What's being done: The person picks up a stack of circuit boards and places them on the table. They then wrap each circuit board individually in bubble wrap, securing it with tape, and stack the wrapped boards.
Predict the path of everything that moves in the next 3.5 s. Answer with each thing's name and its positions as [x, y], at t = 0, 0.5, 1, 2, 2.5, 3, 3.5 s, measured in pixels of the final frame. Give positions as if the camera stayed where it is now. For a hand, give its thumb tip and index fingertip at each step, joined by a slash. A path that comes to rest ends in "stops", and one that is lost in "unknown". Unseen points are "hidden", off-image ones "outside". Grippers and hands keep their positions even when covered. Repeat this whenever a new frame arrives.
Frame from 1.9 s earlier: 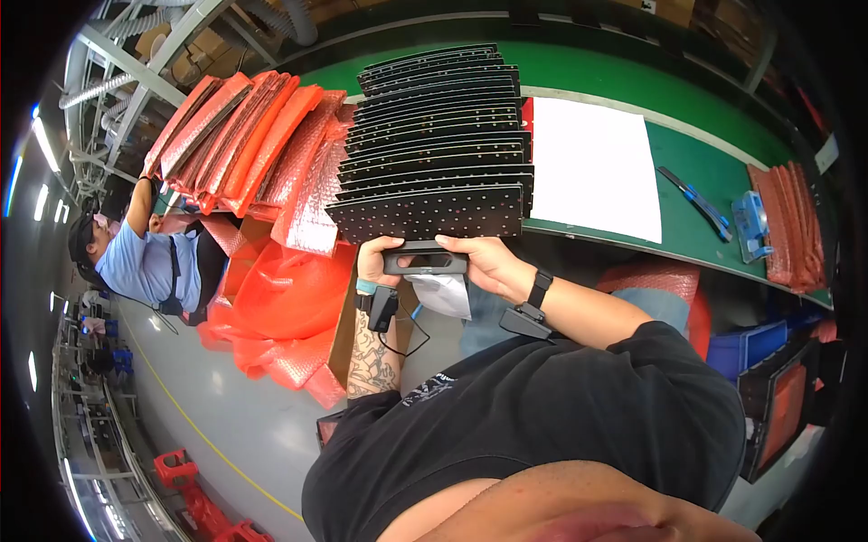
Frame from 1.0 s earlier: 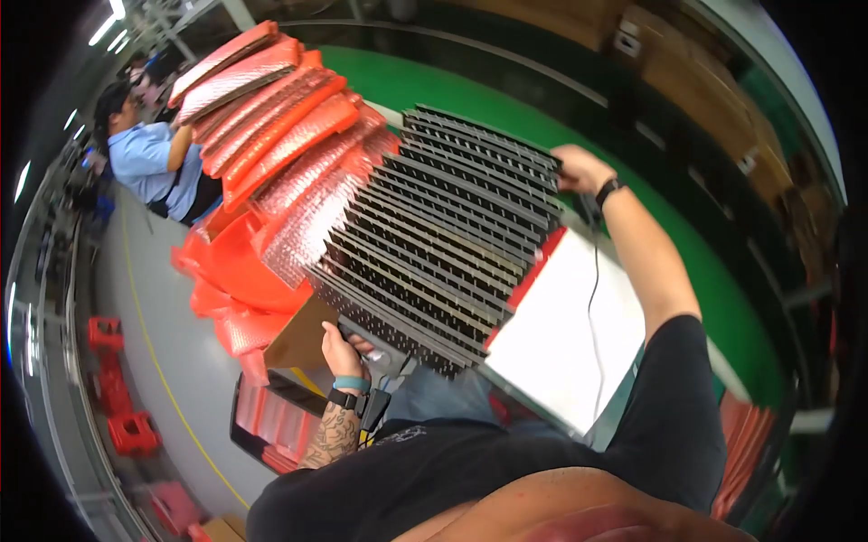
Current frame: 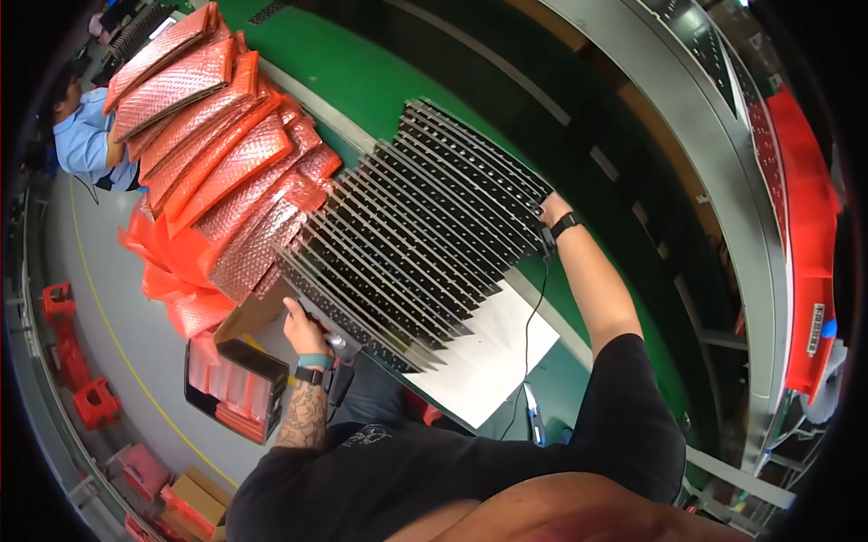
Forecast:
rack filled with black circuit boards: [418, 241] [483, 185] [526, 71] [536, 74] [531, 75] [528, 75] [535, 75]
left hand: [283, 297]/[309, 309] [342, 175]/[361, 201] [423, 3]/[417, 26] [455, 26]/[453, 31] [453, 25]/[449, 27] [447, 30]/[445, 32] [453, 33]/[448, 32]
right hand: [520, 171]/[512, 174] [638, 187]/[624, 177] [602, 151]/[614, 131] [602, 156]/[602, 144] [582, 141]/[583, 131] [592, 128]/[587, 124] [587, 126]/[587, 122]

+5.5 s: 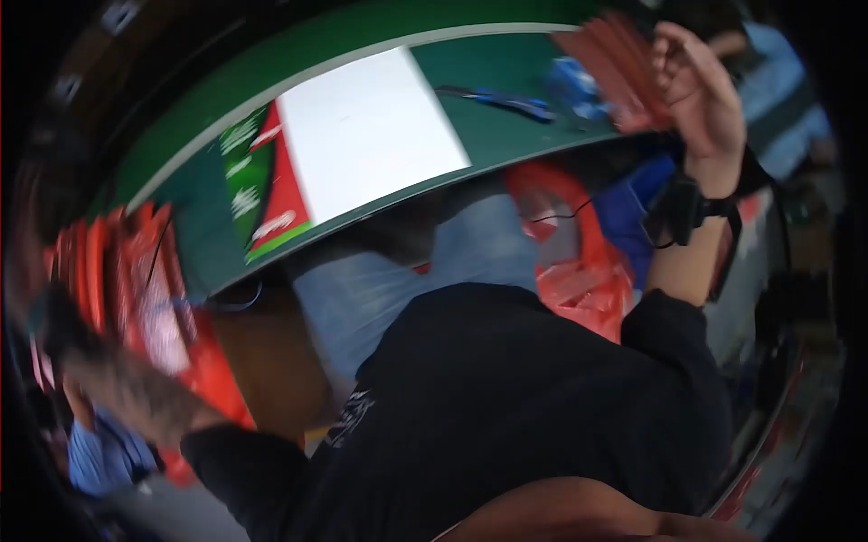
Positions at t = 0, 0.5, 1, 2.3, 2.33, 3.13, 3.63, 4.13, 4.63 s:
empty black slotted rack: hidden [661, 41] [661, 37] [203, 241] [200, 239] [197, 232] stops
long red bubble wrap strip: [576, 251] [576, 251] [576, 251] [576, 251] [576, 251] [565, 258] [513, 233] [561, 190] [618, 275]
right hand: [682, 45]/[650, 26] [709, 91]/[733, 87] [681, 66]/[691, 71] [228, 267]/[252, 276] [224, 275]/[257, 281] [573, 250]/[575, 252] [488, 228]/[488, 227] [559, 199]/[562, 187] [646, 277]/[650, 276]

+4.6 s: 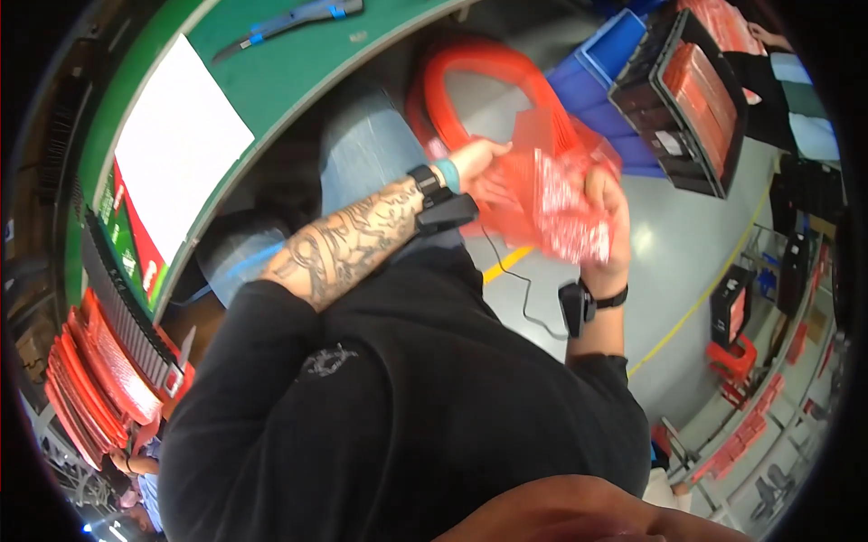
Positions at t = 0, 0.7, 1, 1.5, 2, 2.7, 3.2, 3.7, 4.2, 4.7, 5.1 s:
long red bubble wrap strip: [556, 203] [663, 187] [446, 65] [223, 183] [193, 173] [184, 176] [182, 186] [235, 236] [242, 244] [268, 238] [255, 247]
black dotted circuit board: [50, 315] [50, 315] [50, 315] [50, 315] [50, 315] [88, 139] [38, 229] [119, 234] [128, 228] [151, 217] [141, 217]
right hand: [591, 217]/[603, 209] [743, 209]/[748, 90] [546, 227]/[542, 185] [230, 134]/[233, 119] [157, 150]/[145, 123] [99, 128]/[108, 118] [83, 147]/[89, 140] [165, 210]/[169, 208] [180, 210]/[191, 204] [141, 166]/[128, 160] [119, 174]/[111, 165]

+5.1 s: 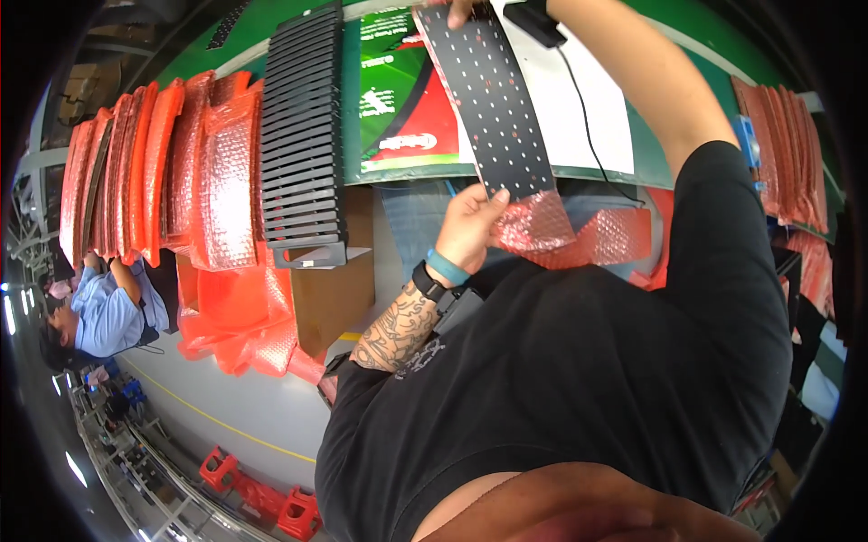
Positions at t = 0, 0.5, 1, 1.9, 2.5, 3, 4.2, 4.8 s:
long red bubble wrap strip: [536, 224] [640, 147] [583, 118] [528, 74] [492, 101] [487, 99] [498, 121] [542, 208]
black dotted circuit board: [491, 102] outside [582, 97] [526, 62] [490, 89] [482, 86] [492, 103] hidden
black dotted circuit board: [228, 24] [228, 24] [228, 24] [228, 24] [228, 24] outside [557, 92] [511, 104]
left hand: [503, 194]/[517, 193] [562, 66]/[586, 63] [542, 110]/[600, 118] [509, 126]/[525, 121] [474, 143]/[481, 131] [470, 153]/[480, 138] [495, 151]/[507, 131] [489, 154]/[511, 135]

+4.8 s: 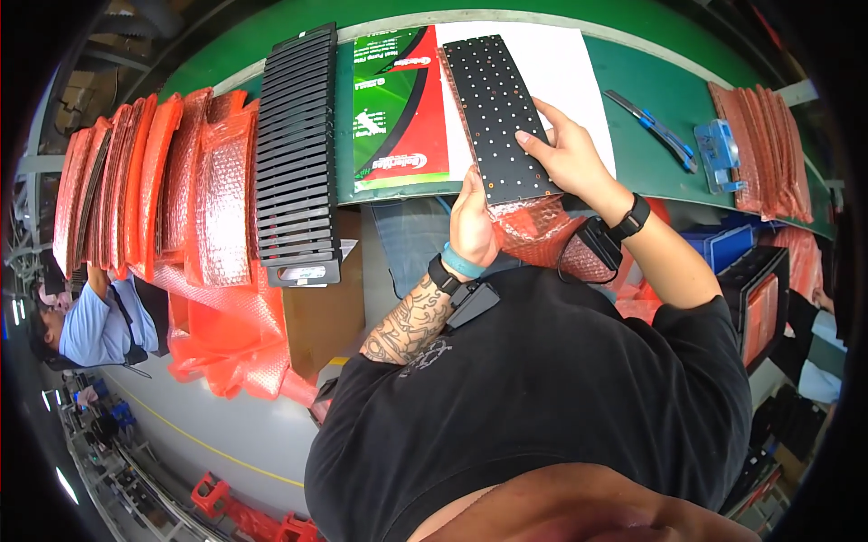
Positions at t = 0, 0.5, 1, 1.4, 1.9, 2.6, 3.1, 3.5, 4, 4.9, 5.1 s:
long red bubble wrap strip: [529, 221] [532, 232] [535, 242] [554, 249] [607, 144] [548, 117] [536, 121] [529, 121] [514, 97] [457, 87] [454, 91]
black dotted circuit board: [499, 119] [499, 128] [500, 132] [542, 141] [561, 147] [588, 157] [586, 141] [588, 119] [582, 77] [450, 54] [448, 66]
left hand: [477, 171]/[497, 152] [472, 169]/[495, 150] [506, 186]/[502, 158] [525, 204]/[505, 160] [562, 78]/[574, 60] [513, 123]/[566, 123] [524, 141]/[545, 138] [529, 151]/[541, 145] [525, 144]/[539, 147] [457, 135]/[460, 129] [446, 140]/[453, 132]
right hand: [521, 135]/[527, 102] [522, 147]/[534, 108] [524, 156]/[539, 121] [479, 29]/[468, 13] unknown

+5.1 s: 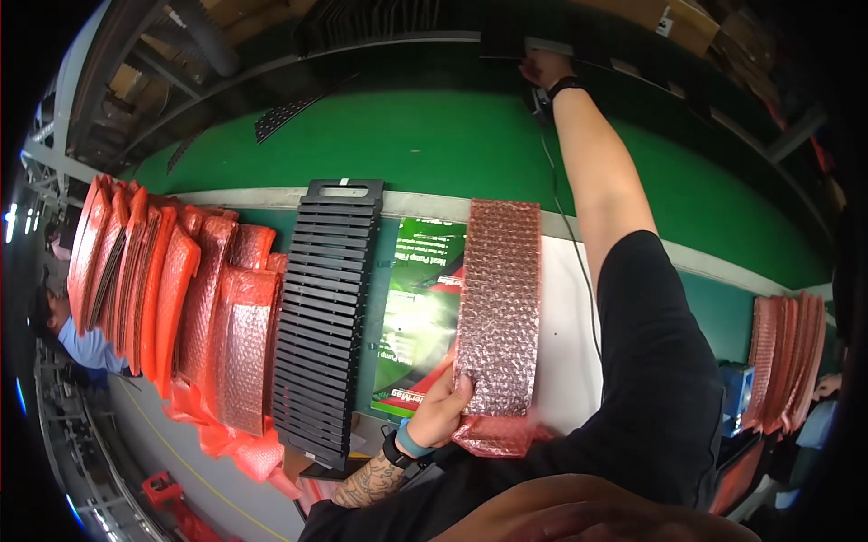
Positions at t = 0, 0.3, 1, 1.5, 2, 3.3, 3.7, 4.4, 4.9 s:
long red bubble wrap strip: [498, 312] [499, 310] [482, 319] [481, 319] [493, 332] [504, 468] [494, 452] [526, 499] [618, 473]
black dotted circuit board: [498, 309] [499, 307] [482, 314] [480, 315] [493, 328] hidden hidden hidden hidden
black dotted circuit board: [285, 117] [285, 117] [314, 108] [422, 140] [522, 159] [456, 485] [482, 438] outside outside
left hand: [472, 377]/[483, 356] [469, 370]/[482, 347] [451, 377]/[463, 356] [448, 381]/[460, 356] [454, 379]/[470, 354] [482, 432]/[489, 402] [468, 432]/[470, 400] [517, 455]/[513, 408] [617, 363]/[644, 348]
right hand: [528, 50]/[528, 48] [521, 48]/[524, 49] [363, 105]/[366, 77] [494, 141]/[478, 100] [547, 126]/[536, 97] [504, 320]/[519, 281] [460, 279]/[462, 255] [619, 357]/[636, 262] [650, 531]/outside

